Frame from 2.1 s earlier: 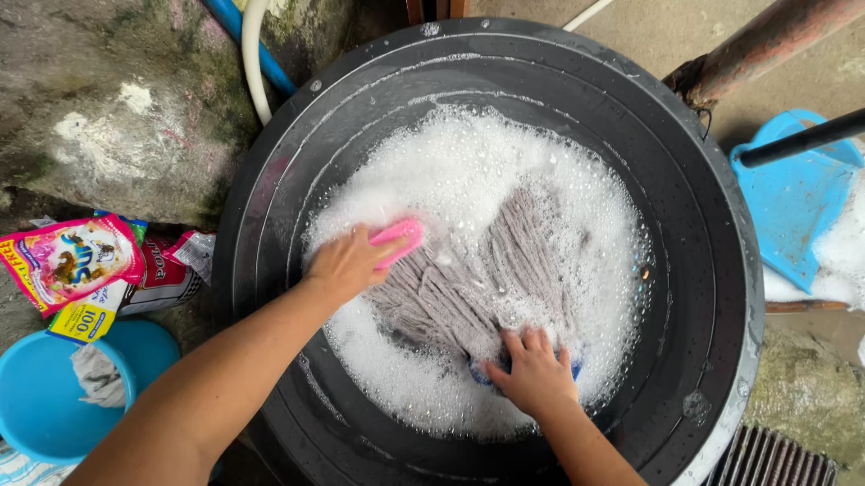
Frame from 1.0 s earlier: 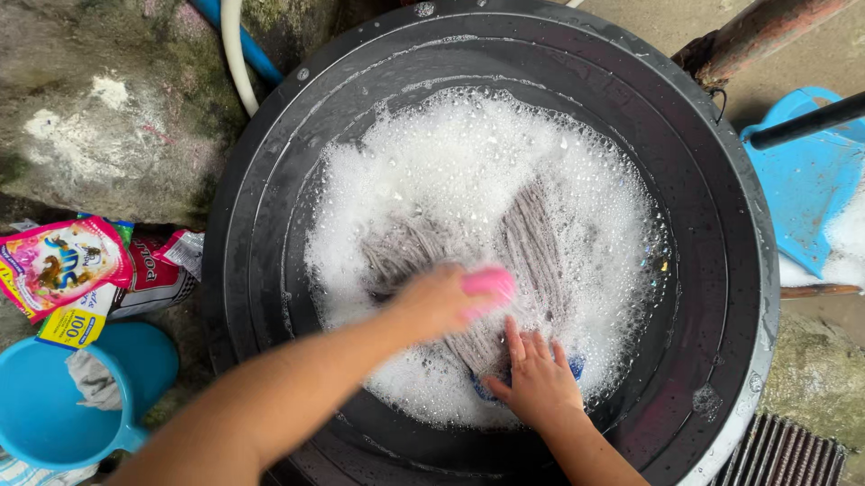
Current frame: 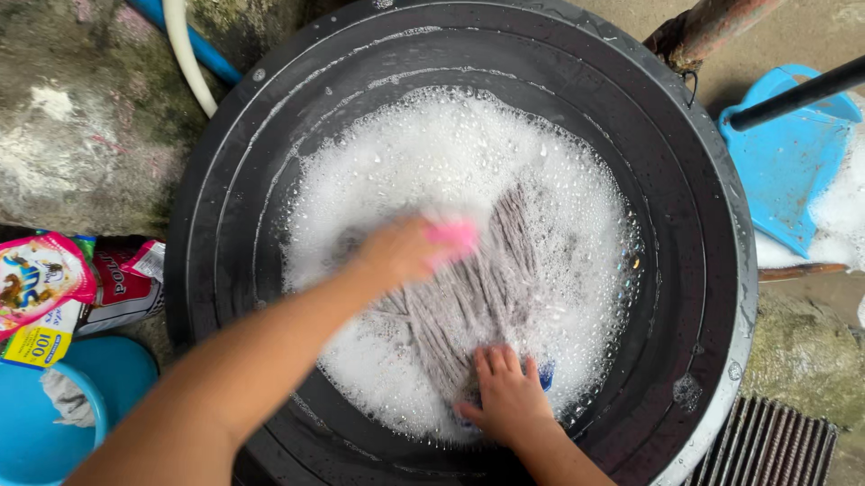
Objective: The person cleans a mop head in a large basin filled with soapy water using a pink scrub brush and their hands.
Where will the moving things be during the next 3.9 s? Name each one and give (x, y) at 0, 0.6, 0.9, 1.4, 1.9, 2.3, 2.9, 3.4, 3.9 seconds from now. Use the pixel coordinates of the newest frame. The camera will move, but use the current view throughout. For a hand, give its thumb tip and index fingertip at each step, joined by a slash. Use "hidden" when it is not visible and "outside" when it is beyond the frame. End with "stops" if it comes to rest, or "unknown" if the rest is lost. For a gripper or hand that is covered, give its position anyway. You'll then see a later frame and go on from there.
pink scrub brush: (450, 239) (378, 145) (515, 275) (525, 258) (533, 257) (551, 295) (380, 165) (361, 201) (436, 231)
gray string mop with blue clamp and white handle: (466, 304) (458, 282) (458, 312) (471, 304) (467, 299) (464, 264) (440, 281) (449, 293) (470, 309)
left hand: (442, 265)/(466, 244) (373, 186)/(388, 148) (511, 300)/(534, 287) (501, 275)/(541, 266) (544, 268)/(542, 261) (523, 319)/(556, 300) (394, 193)/(385, 146) (377, 226)/(368, 180) (428, 273)/(463, 235)
right hand: (459, 409)/(483, 346) (459, 401)/(483, 334) (459, 401)/(481, 334) (461, 407)/(476, 332) (464, 415)/(474, 336) (463, 415)/(474, 332) (463, 273)/(492, 238) (487, 307)/(517, 297) (512, 390)/(520, 374)

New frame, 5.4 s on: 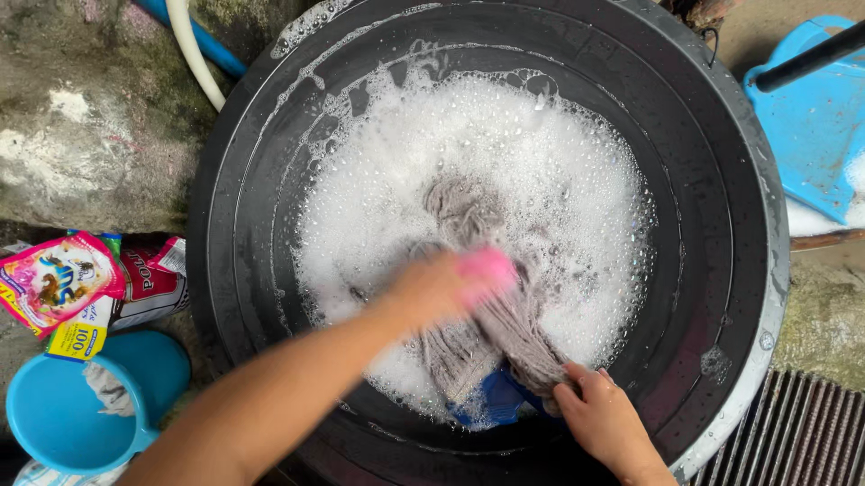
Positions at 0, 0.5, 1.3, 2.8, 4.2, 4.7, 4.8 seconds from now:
pink scrub brush: (484, 275) (471, 232) (412, 259) (473, 287) (378, 189) (363, 192) (422, 215)
gray string mop with blue clamp and white handle: (480, 321) (476, 309) (473, 283) (488, 265) (489, 258) (493, 257) (499, 255)
left hand: (508, 283)/(521, 258) (483, 256)/(529, 236) (422, 285)/(417, 240) (476, 310)/(491, 287) (379, 222)/(389, 179) (394, 241)/(402, 215) (444, 270)/(461, 237)
right hand: (559, 386)/(560, 364) (582, 378)/(560, 360) (610, 302)/(618, 286) (537, 339)/(557, 310) (502, 305)/(502, 302) (526, 352)/(532, 342) (521, 352)/(522, 342)

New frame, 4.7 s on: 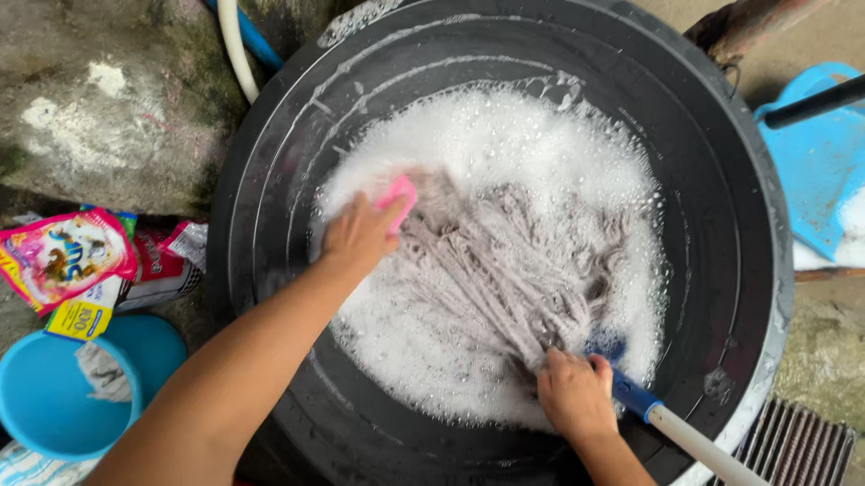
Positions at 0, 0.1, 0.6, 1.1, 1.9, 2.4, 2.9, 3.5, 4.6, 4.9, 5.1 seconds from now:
pink scrub brush: (396, 204) (453, 231) (521, 296) (513, 332) (497, 298) (467, 264) (400, 234) (464, 257) (426, 243) (512, 341) (420, 244)
gray string mop with blue clamp and white handle: (514, 277) (520, 275) (526, 257) (524, 271) (530, 278) (520, 286) (516, 292) (511, 293) (504, 299) (499, 281) (501, 301)
left hand: (422, 253)/(431, 229) (471, 286)/(490, 256) (491, 332)/(512, 300) (494, 347)/(508, 299) (475, 328)/(461, 298) (466, 307)/(480, 258) (407, 267)/(407, 222) (460, 306)/(479, 264) (408, 266)/(424, 239) (464, 301)/(448, 284) (412, 275)/(436, 240)
right hand: (543, 373)/(548, 364) (538, 372)/(538, 363) (542, 367)/(542, 348) (529, 385)/(533, 375) (532, 411)/(519, 397) (508, 372)/(518, 336) (517, 323)/(517, 314) (531, 373)/(533, 366) (539, 368)/(540, 368) stops

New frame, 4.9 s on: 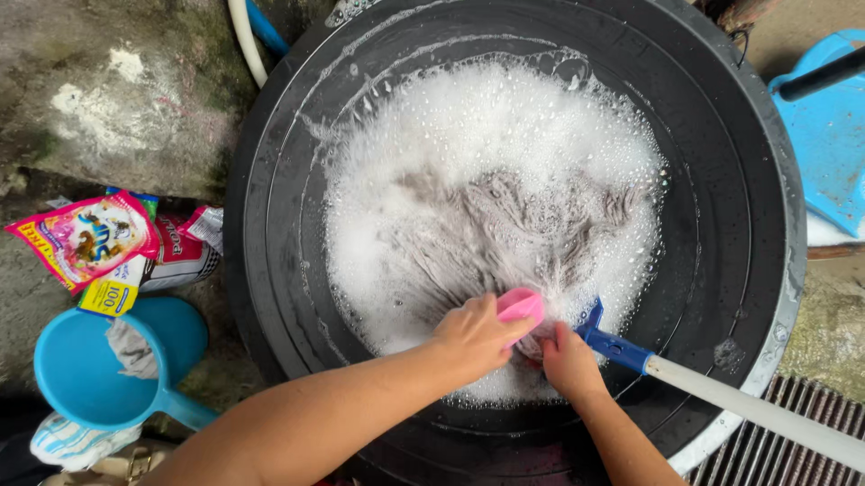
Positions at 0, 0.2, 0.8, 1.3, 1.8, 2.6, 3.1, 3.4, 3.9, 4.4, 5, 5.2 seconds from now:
pink scrub brush: (518, 312) (426, 218) (485, 254) (508, 302) (382, 209) (447, 223) (489, 260) (432, 232) (480, 254) (532, 322) (423, 239) (521, 296)
gray string mop with blue clamp and white handle: (507, 257) (509, 277) (523, 274) (513, 256) (503, 266) (510, 262) (527, 269) (512, 273) (519, 280) (505, 263) (511, 280) (507, 254)
left hand: (470, 273)/(455, 258) (419, 250)/(441, 215) (480, 298)/(489, 271) (471, 298)/(428, 248) (393, 238)/(384, 199) (456, 272)/(457, 230) (451, 268)/(464, 234) (432, 273)/(448, 237) (483, 293)/(492, 261) (519, 368)/(530, 335) (422, 270)/(421, 240) (517, 325)/(518, 307)
right hand: (544, 338)/(548, 341) (547, 337)/(550, 338) (540, 339)/(543, 340) (540, 339)/(542, 340) (547, 238)/(560, 226) (538, 333)/(550, 307) (553, 354)/(552, 350) (559, 358)/(557, 357) (546, 352)/(542, 344) (548, 347)/(542, 344) (547, 355)/(553, 339) (546, 350)/(538, 344)

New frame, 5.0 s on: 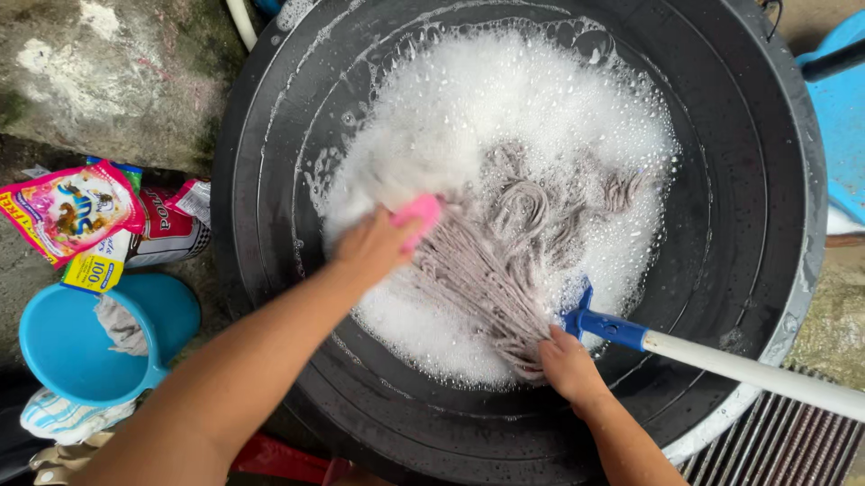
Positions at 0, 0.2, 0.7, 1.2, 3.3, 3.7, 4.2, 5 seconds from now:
pink scrub brush: (415, 220) (517, 282) (369, 169) (361, 176) (373, 150) (448, 210) (426, 197) (530, 222)
gray string mop with blue clamp and white handle: (507, 263) (504, 236) (474, 231) (497, 234) (492, 233) (499, 244) (500, 243) (488, 249)
left hand: (413, 253)/(413, 220) (512, 311)/(513, 292) (387, 200)/(371, 167) (383, 194)/(361, 170) (411, 201)/(405, 166) (441, 248)/(449, 214) (427, 236)/(438, 198) (492, 255)/(504, 236)
right hand: (542, 341)/(549, 324) (541, 336)/(533, 329) (506, 251)/(510, 207) (432, 301)/(430, 288) (531, 318)/(548, 291) (533, 319)/(547, 293) (529, 321)/(541, 297) (510, 341)/(537, 350)

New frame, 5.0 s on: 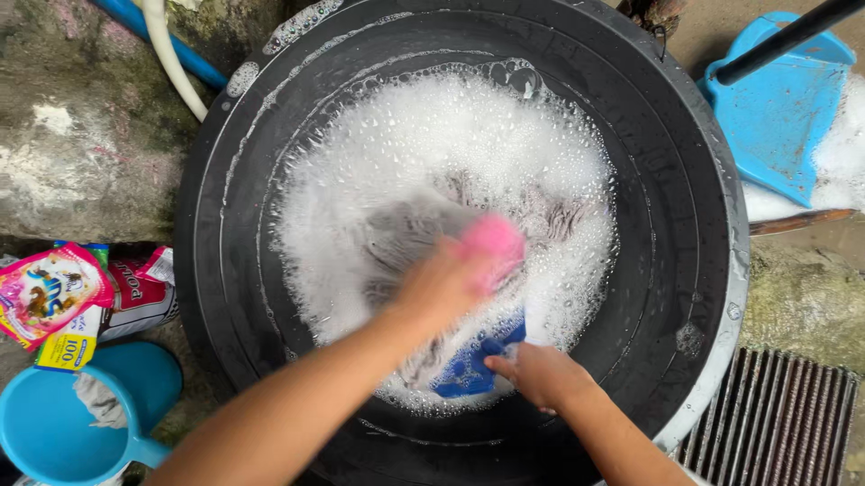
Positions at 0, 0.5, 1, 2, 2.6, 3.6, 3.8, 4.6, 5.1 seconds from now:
pink scrub brush: (489, 248) (511, 279) (553, 289) (540, 291) (455, 235) (406, 170) (356, 185) (487, 287) (447, 267)
gray string mop with blue clamp and white handle: (457, 277) (455, 261) (461, 261) (463, 255) (461, 283) (441, 265) (434, 261) (428, 271) (445, 314)
left hand: (458, 284)/(467, 264) (476, 294)/(493, 276) (515, 287)/(544, 255) (515, 284)/(530, 251) (442, 269)/(459, 232) (401, 213)/(423, 180) (372, 212)/(360, 169) (462, 307)/(479, 273) (442, 294)/(457, 256)
right hand: (487, 364)/(516, 369) (511, 354)/(535, 380) (501, 355)/(526, 382) (494, 350)/(509, 363) (494, 355)/(508, 373) (493, 355)/(496, 316) (491, 283)/(502, 277) (485, 333)/(491, 308) (485, 335)/(506, 310)

